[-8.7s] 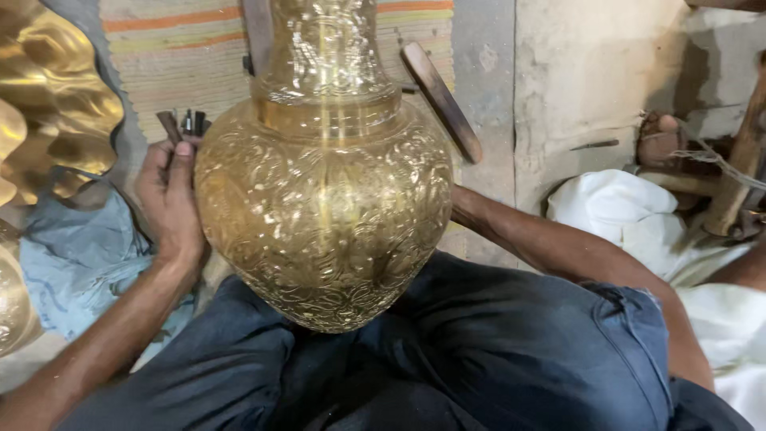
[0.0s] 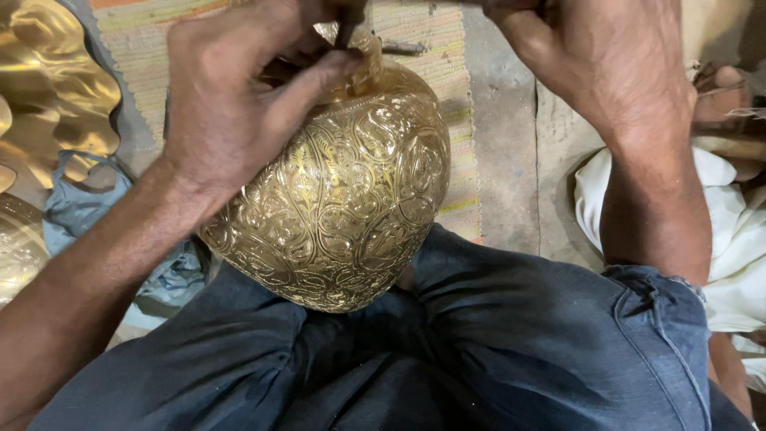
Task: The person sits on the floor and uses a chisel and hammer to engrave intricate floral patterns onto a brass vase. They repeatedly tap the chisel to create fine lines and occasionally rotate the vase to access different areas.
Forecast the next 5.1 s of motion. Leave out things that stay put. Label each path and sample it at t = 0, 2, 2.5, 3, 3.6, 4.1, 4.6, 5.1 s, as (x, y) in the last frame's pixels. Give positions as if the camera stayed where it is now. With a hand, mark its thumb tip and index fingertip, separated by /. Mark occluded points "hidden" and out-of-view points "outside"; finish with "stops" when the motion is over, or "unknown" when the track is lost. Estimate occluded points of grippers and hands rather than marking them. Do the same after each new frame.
dark steel chisel: (347, 26) (335, 19) (339, 22) (341, 18) outside outside outside outside
left hand: (342, 57)/(333, 25) (329, 58)/(322, 8) (336, 59)/(326, 14) (330, 60)/(327, 7) (343, 52)/(333, 4) (322, 39)/outside (323, 46)/(299, 4) (322, 48)/(301, 8)

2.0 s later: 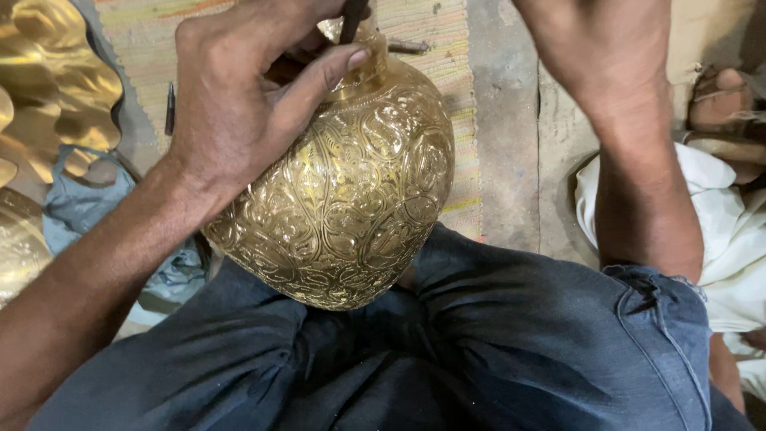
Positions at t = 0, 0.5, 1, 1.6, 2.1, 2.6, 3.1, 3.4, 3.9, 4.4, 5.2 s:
dark steel chisel: (352, 20) (355, 23) (358, 20) outside outside outside outside outside (338, 4) (341, 6) (351, 3)
left hand: (344, 59)/(340, 10) (351, 60)/(342, 15) (345, 61)/(345, 9) (357, 53)/(349, 5) (337, 40)/outside (339, 47)/(316, 5) (338, 49)/(319, 10) (343, 48)/(328, 1) (345, 50)/(325, 6) (345, 52)/(327, 14) (350, 56)/(332, 20)

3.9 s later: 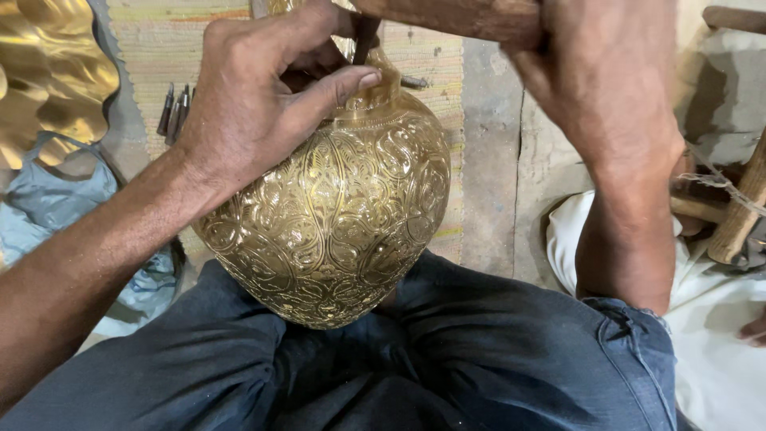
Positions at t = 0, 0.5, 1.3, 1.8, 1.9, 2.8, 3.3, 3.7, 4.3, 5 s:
dark steel chisel: (364, 38) (366, 40) (375, 39) (376, 42) (370, 47) (376, 43) (376, 41) (372, 44) (362, 55) (363, 58)
flat wooden mallet: (467, 16) (463, 16) (550, 20) (522, 27) (467, 22) (497, 20) (546, 27) (473, 21) (450, 29) (451, 29)
left hand: (364, 79)/(352, 39) (364, 80)/(353, 45) (368, 84)/(356, 51) (366, 89)/(358, 49) (367, 86)/(362, 45) (361, 87)/(355, 53) (360, 88)/(357, 50) (355, 89)/(354, 52) stops
right hand: (523, 31)/(555, 24) (525, 42)/(552, 33) (525, 36)/(556, 41) (523, 30)/(553, 47) (528, 36)/(551, 46) (511, 41)/(544, 44) (520, 42)/(544, 39) (524, 44)/(542, 36) (529, 41)/(537, 25) (526, 52)/(539, 51)

